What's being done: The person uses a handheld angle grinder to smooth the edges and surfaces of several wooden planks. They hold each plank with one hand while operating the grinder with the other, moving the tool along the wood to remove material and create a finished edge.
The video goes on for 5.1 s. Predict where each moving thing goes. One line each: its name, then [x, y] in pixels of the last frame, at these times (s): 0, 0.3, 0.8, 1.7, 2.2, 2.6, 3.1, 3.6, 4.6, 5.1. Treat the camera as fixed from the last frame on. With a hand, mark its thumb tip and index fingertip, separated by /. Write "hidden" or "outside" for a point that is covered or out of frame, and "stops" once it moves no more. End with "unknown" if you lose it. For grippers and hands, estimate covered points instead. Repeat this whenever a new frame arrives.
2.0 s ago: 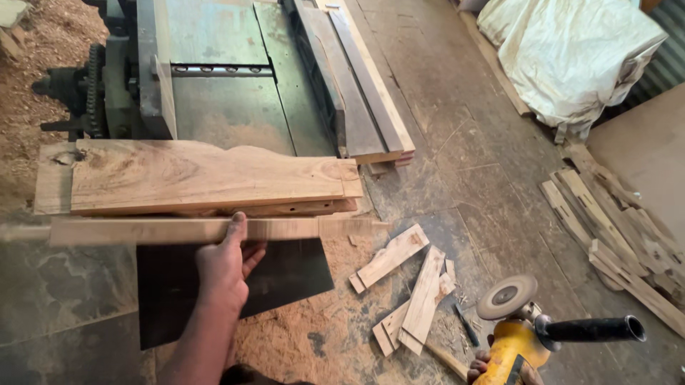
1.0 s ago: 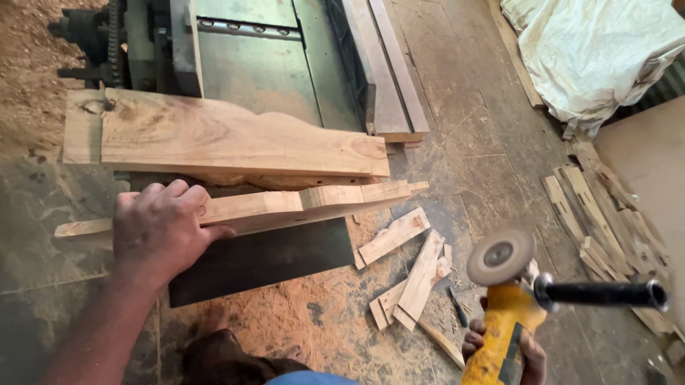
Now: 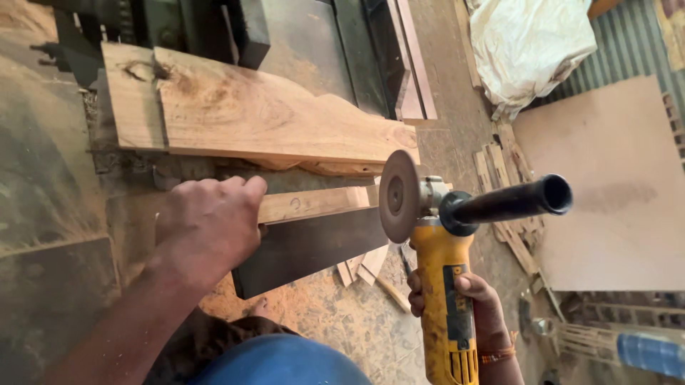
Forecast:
yellow angle grinder: [441, 257] [434, 253] [429, 251] [434, 250] [423, 255] [408, 264] [427, 240] [418, 236] [419, 259] [407, 262]
right hand: [462, 281]/[416, 263] [451, 272]/[411, 261] [443, 269]/[407, 259] [451, 276]/[412, 259] [435, 280]/[404, 269] [419, 291]/[391, 273] [445, 263]/[407, 249] [428, 260]/[400, 252] [428, 285]/[404, 270] [421, 300]/[394, 276]

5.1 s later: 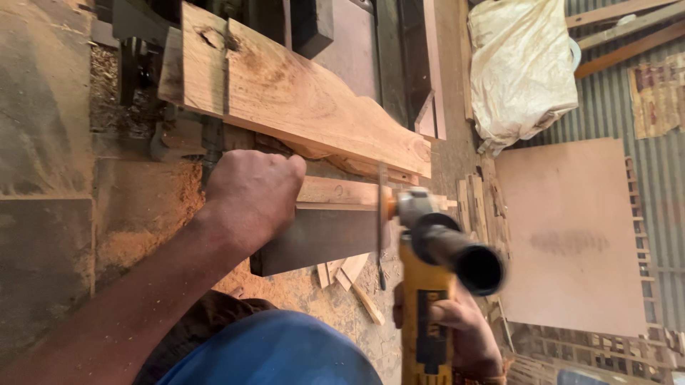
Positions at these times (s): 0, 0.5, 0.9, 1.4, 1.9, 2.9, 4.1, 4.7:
yellow angle grinder: [426, 267] [451, 276] [444, 280] [440, 287] [445, 284] [450, 292] [444, 318] [465, 285]
wooden plank with tenon ends: [334, 191] [343, 190] [342, 198] [340, 202] [340, 201] [333, 205] [337, 199] [347, 198]
left hand: [280, 187]/[276, 182] [277, 202]/[274, 189] [293, 216]/[283, 188] [287, 215]/[288, 183] [285, 222]/[290, 184] [280, 222]/[286, 181] [284, 214]/[288, 175] [288, 216]/[297, 177]
right hand: [436, 308]/[407, 277] [447, 324]/[430, 284] [432, 314]/[426, 261] [423, 314]/[426, 269] [431, 311]/[431, 268] [436, 311]/[431, 265] [431, 340]/[430, 299] [487, 311]/[444, 280]

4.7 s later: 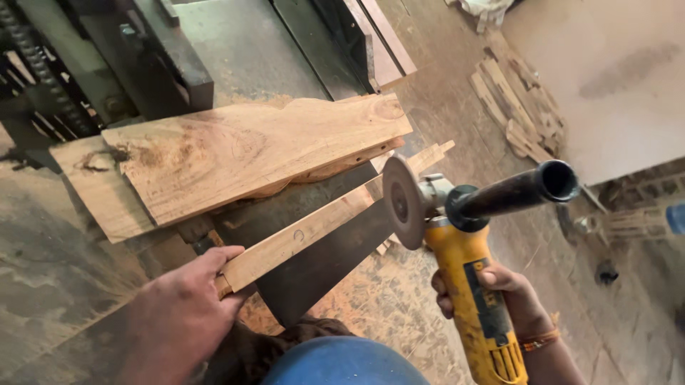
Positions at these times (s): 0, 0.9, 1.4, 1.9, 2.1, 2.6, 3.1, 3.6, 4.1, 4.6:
yellow angle grinder: [458, 253] [444, 241] [445, 225] [434, 237] [427, 243] [503, 233] [507, 212] [484, 195] [503, 181] [483, 185]
wooden plank with tenon ends: [301, 233] [298, 229] [302, 230] [308, 228] [307, 229] [289, 230] [284, 241] [292, 230] stops
left hand: [250, 287]/[240, 245] [249, 284]/[240, 237] [250, 284]/[244, 238] [254, 286]/[249, 240] [255, 284]/[249, 242] [209, 298]/[207, 256] [270, 249]/[262, 248] [263, 231]/[263, 236] [273, 229]/[265, 233] [265, 221]/[266, 235]
right hand: [487, 276]/[439, 254] [466, 259]/[424, 242] [466, 244]/[427, 229] [447, 259]/[418, 241] [437, 278]/[411, 248] [521, 272]/[484, 237] [521, 260]/[499, 193] [510, 237]/[474, 177] [523, 229]/[495, 167] [509, 228]/[472, 163]

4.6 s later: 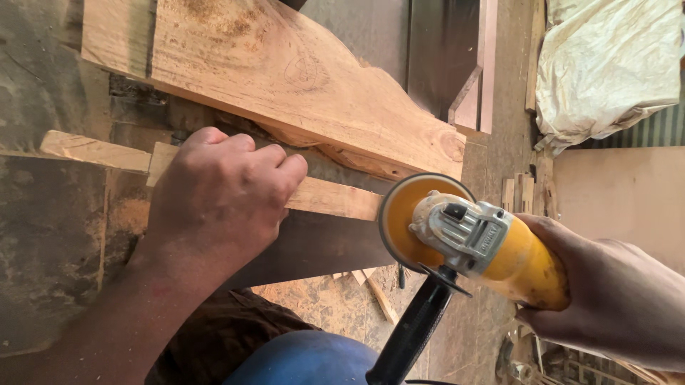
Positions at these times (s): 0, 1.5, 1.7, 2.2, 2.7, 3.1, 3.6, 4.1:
yellow angle grinder: [512, 257] [515, 242] [517, 239] [518, 239] [533, 254] [512, 248] [507, 265] [499, 261]
wooden plank with tenon ends: [300, 194] [296, 191] [299, 192] [294, 191] [289, 187] [281, 185] [283, 184] [284, 175]
left hand: [273, 172]/[266, 188] [274, 171]/[265, 189] [276, 170]/[268, 187] [270, 168]/[263, 186] [269, 177]/[259, 180] [262, 173]/[259, 180] [258, 174]/[256, 170] [259, 169]/[255, 163]
right hand: [519, 316]/[510, 229] [525, 305]/[519, 219] [520, 301]/[514, 213] [527, 302]/[519, 215] [513, 308]/[526, 227] [497, 299]/[509, 229] [487, 311]/[496, 245] [483, 310]/[496, 236]

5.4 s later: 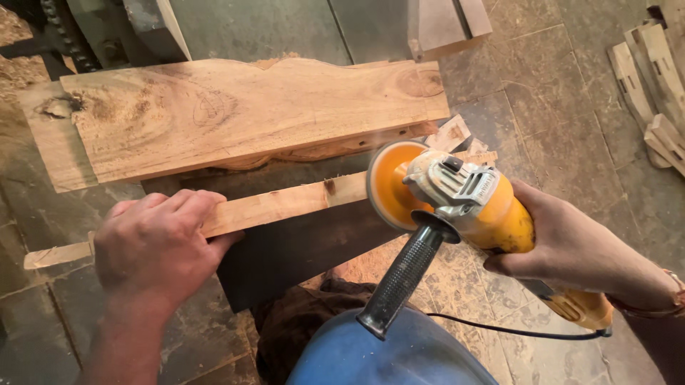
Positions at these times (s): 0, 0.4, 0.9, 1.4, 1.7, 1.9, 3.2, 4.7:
yellow angle grinder: [495, 217] [486, 226] [475, 218] [491, 220] [504, 223] [517, 223] [479, 229] [547, 237]
wooden plank with tenon ends: [268, 207] [264, 205] [253, 209] [249, 208] [244, 204] [246, 202] [234, 217] [233, 209]
left hand: [237, 231]/[212, 208] [249, 230]/[226, 180] [242, 227]/[229, 205] [249, 229]/[224, 198] [246, 227]/[216, 194] [246, 226]/[217, 194] [250, 236]/[224, 208] [247, 233]/[220, 201]
right hand: [480, 266]/[477, 200] [469, 275]/[466, 207] [464, 265]/[460, 203] [480, 265]/[483, 211] [496, 272]/[499, 212] [504, 269]/[509, 212] [469, 273]/[473, 221] [522, 278]/[535, 228]

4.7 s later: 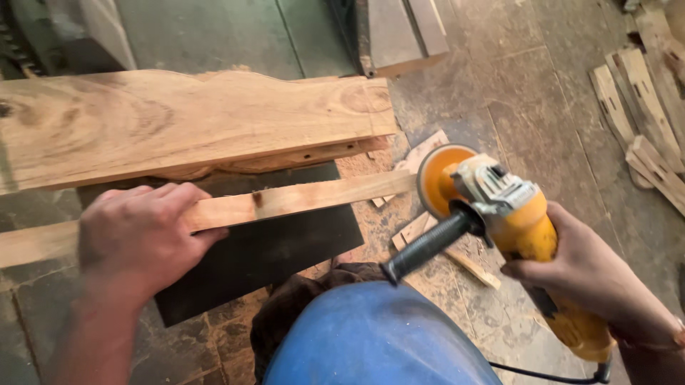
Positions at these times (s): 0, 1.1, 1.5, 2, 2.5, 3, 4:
yellow angle grinder: [521, 230] [454, 227] [478, 221] [507, 219] [542, 227] [430, 227] [427, 214]
wooden plank with tenon ends: [209, 212] [208, 210] [203, 210] [204, 208] [203, 206] [202, 204] [195, 199]
left hand: [223, 235]/[195, 204] [220, 230]/[193, 201] [214, 231]/[182, 198] [214, 228]/[183, 198] [215, 226]/[182, 194] [187, 206]/[189, 196] [201, 220]/[175, 190]
right hand: [499, 271]/[511, 222] [442, 269]/[444, 210] [463, 264]/[471, 202] [492, 264]/[505, 206] [518, 263]/[536, 222] [422, 277]/[424, 212] [416, 257]/[420, 196]

